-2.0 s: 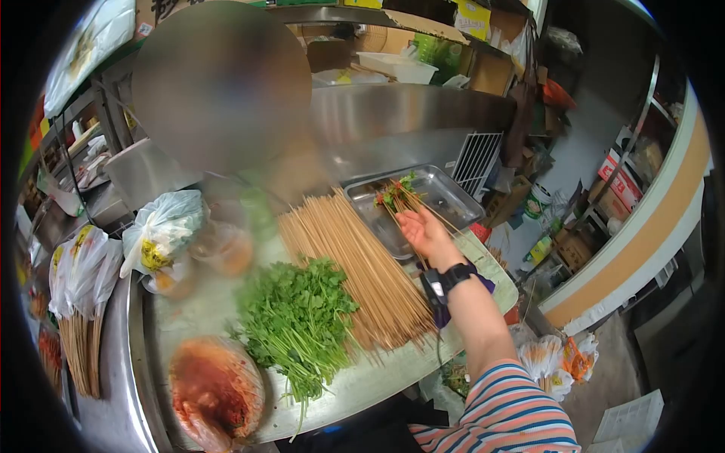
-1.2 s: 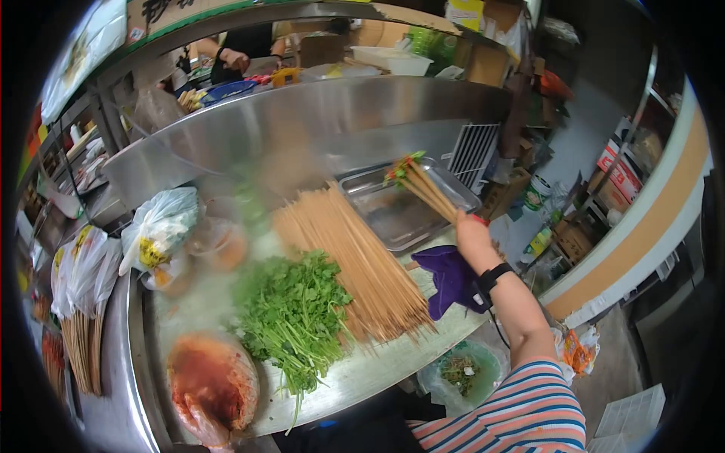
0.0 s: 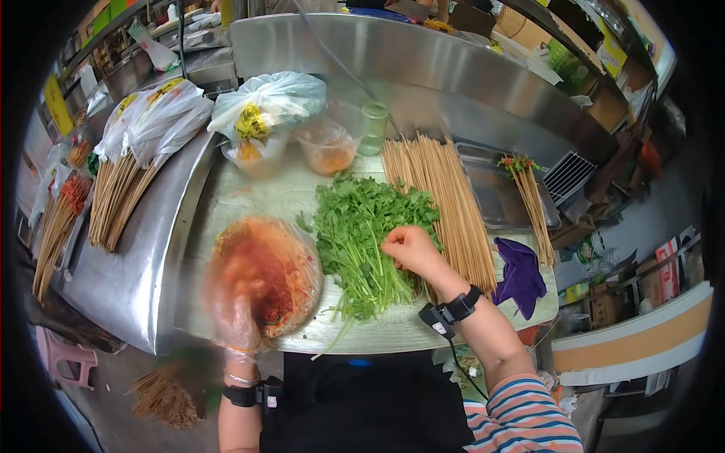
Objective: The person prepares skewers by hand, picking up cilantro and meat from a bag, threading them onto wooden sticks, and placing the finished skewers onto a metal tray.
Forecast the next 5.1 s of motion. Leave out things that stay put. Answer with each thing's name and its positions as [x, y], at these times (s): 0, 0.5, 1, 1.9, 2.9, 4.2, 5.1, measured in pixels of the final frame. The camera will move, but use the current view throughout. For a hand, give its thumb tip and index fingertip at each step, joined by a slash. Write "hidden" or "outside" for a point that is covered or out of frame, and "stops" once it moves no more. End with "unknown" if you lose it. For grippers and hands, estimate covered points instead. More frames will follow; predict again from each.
cilantro sprig: hidden hidden hidden [425, 243] [354, 254] [372, 259] [363, 256]
left hand: [241, 287]/[239, 267] [241, 288]/[238, 267] [243, 288]/[239, 268] [247, 289]/[244, 268] [244, 293]/[241, 273] [245, 294]/[243, 274] [320, 284]/[324, 266]
right hand: [383, 247]/[385, 248] [395, 236]/[395, 232] [383, 248]/[394, 245] [430, 240]/[429, 240] [362, 254]/[366, 252] [371, 258]/[372, 256] [372, 259]/[374, 255]

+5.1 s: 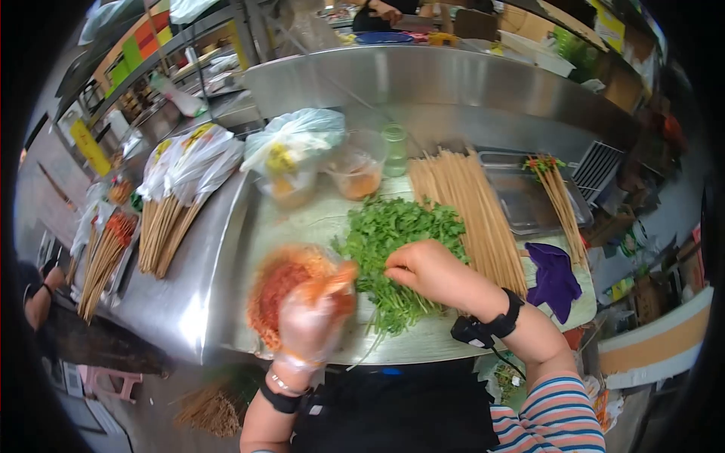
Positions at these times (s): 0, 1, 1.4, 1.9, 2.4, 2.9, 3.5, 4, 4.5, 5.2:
cilantro sprig: [382, 273] [357, 301] [356, 309] [359, 317] [370, 326] [374, 325] [375, 324] [374, 327] [319, 331] [327, 300]
piece of red marinated meat: hidden hidden hidden hidden hidden hidden hidden [252, 274] [297, 309] [314, 304]
left hand: [343, 299]/[344, 283] [347, 309]/[351, 295] [334, 309]/[342, 297] [352, 322]/[351, 313] [261, 299]/[258, 294] [277, 290]/[270, 284] [283, 282]/[281, 276] [259, 277]/[262, 273] [300, 307]/[309, 298] [313, 311]/[314, 297]
right hand: [390, 275]/[393, 271] [375, 304]/[370, 297] [367, 311]/[359, 296] [366, 319]/[365, 312] [386, 327]/[385, 322] [388, 327]/[389, 321] [390, 327]/[389, 321] [389, 327]/[388, 322] [342, 322]/[340, 316] [462, 221]/[466, 213]

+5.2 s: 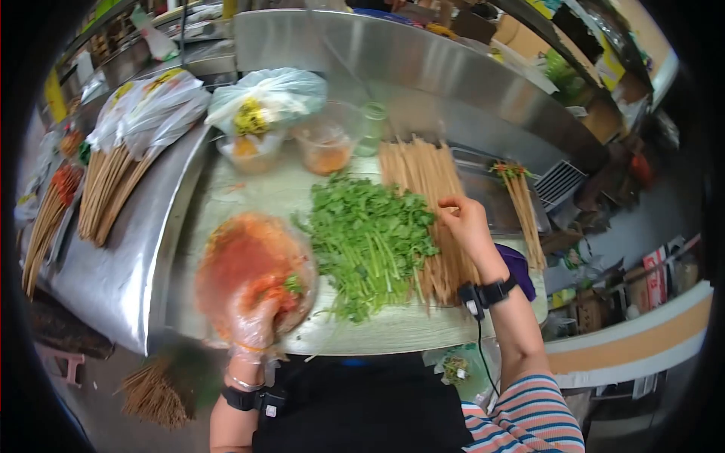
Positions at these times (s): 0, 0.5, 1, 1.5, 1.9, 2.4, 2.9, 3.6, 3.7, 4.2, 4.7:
cilantro sprig: [293, 284] [292, 280] [267, 265] [282, 280] [295, 289] [295, 289] [291, 289] [262, 268] [264, 268] [260, 271] [269, 275]
piece of red marinated meat: [278, 288] [279, 287] [261, 279] [270, 293] [282, 300] [286, 300] [284, 299] [262, 280] [263, 280] stops
pair of wooden skewers: hidden [464, 223] [403, 239] [413, 276] [401, 248] [424, 248] [418, 246] [395, 341] [403, 356] [380, 369] [371, 373]
left hand: [276, 296]/[278, 280] [275, 293]/[275, 275] [252, 280]/[248, 263] [265, 296]/[259, 274] [276, 311]/[272, 287] [288, 309]/[284, 285] [266, 299]/[282, 282] [247, 282]/[253, 263] [252, 283]/[253, 266] [249, 284]/[248, 266] [258, 287]/[260, 269]
right hand: [439, 212]/[443, 205] [456, 213]/[462, 218] [431, 216]/[428, 220] [352, 298]/[334, 301] [380, 244]/[358, 252] [378, 252]/[356, 261] [377, 248]/[355, 256] [338, 323]/[329, 316] [330, 327]/[321, 317] [303, 327]/[291, 314] [294, 324]/[284, 287]

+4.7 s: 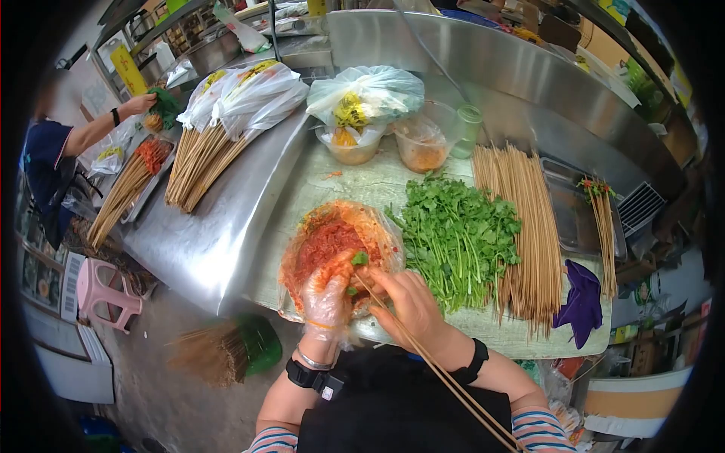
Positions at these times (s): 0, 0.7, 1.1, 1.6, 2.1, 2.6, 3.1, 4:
cilantro sprig: [359, 259] [356, 256] [349, 254] [354, 255] [345, 256] [349, 256] [337, 256] hidden
piece of red marinated meat: [353, 268] [350, 267] [346, 264] [346, 265] [338, 267] [340, 266] [337, 268] hidden
pair of wooden skewers: [436, 366] [439, 360] [425, 341] [432, 315] [429, 303] [421, 293] [447, 299] hidden
left hand: [346, 269]/[350, 253] [339, 267]/[343, 249] [338, 264]/[329, 240] [341, 269]/[326, 239] [325, 264]/[318, 241] [325, 269]/[330, 252] [327, 266]/[330, 246] [324, 263]/[320, 247]
right hand: [375, 307]/[375, 271] [399, 316]/[385, 301] [389, 322]/[378, 305] [418, 310]/[415, 290] [422, 304]/[424, 298] [425, 298]/[428, 296] [453, 303]/[442, 296] [594, 226]/[586, 223]

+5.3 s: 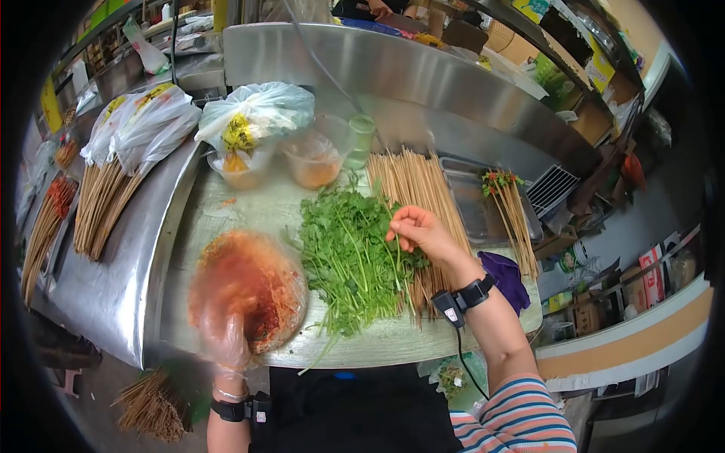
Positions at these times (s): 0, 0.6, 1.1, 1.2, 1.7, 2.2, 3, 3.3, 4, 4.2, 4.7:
cilantro sprig: [395, 228] [377, 239] [387, 237] [384, 227] [379, 202] [388, 244] [323, 308] [308, 313] [319, 328] [337, 329] [327, 318]
left hand: [236, 306]/[233, 288] [235, 306]/[232, 288] [234, 306]/[233, 290] [235, 306]/[233, 290] [236, 308]/[234, 291] [239, 306]/[237, 291] [309, 318]/[313, 304] [281, 314]/[284, 305] [297, 341]/[298, 327] [226, 334]/[226, 323] [276, 330]/[284, 327]
right hand: [393, 224]/[392, 223] [379, 237]/[373, 238] [382, 234]/[384, 232] [384, 225]/[388, 218] [384, 216]/[381, 208] [399, 241]/[389, 238] [340, 312]/[338, 303] [351, 308]/[347, 287] [335, 329]/[335, 321] [359, 324]/[361, 318] [348, 317]/[351, 310]

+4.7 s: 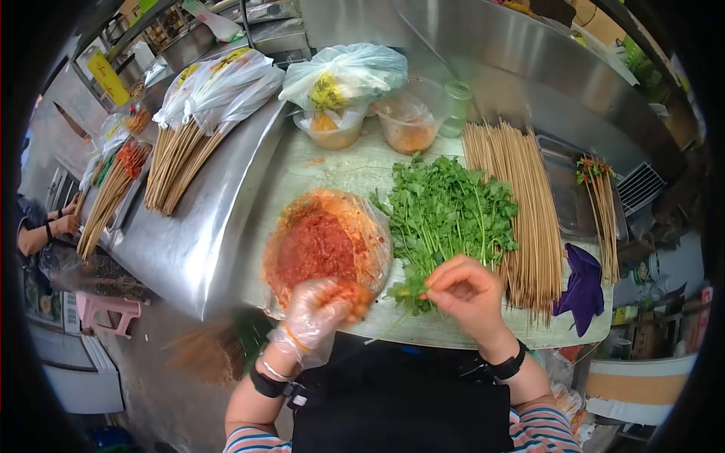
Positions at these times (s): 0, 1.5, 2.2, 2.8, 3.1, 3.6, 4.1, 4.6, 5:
cilantro sprig: [409, 293] [385, 315] [415, 302] [413, 310] [424, 307] [425, 306] [411, 308] [352, 296] [353, 274]
piece of red marinated meat: hidden hidden hidden hidden hidden [305, 253] [309, 260] [338, 299] [339, 274]
left hand: [352, 298]/[361, 296] [365, 315]/[368, 303] [316, 248]/[315, 241] [304, 257]/[307, 249] [297, 256]/[298, 253] [304, 280]/[313, 243] [309, 265]/[312, 258] [352, 300]/[359, 287] [345, 281]/[350, 265]
right hand: [431, 295]/[437, 288] [402, 318]/[401, 309] [432, 307]/[433, 299] [430, 317]/[432, 308] [441, 315]/[443, 307] [440, 312]/[443, 303] [431, 310]/[430, 302] [373, 299]/[374, 289] [509, 209]/[511, 199]

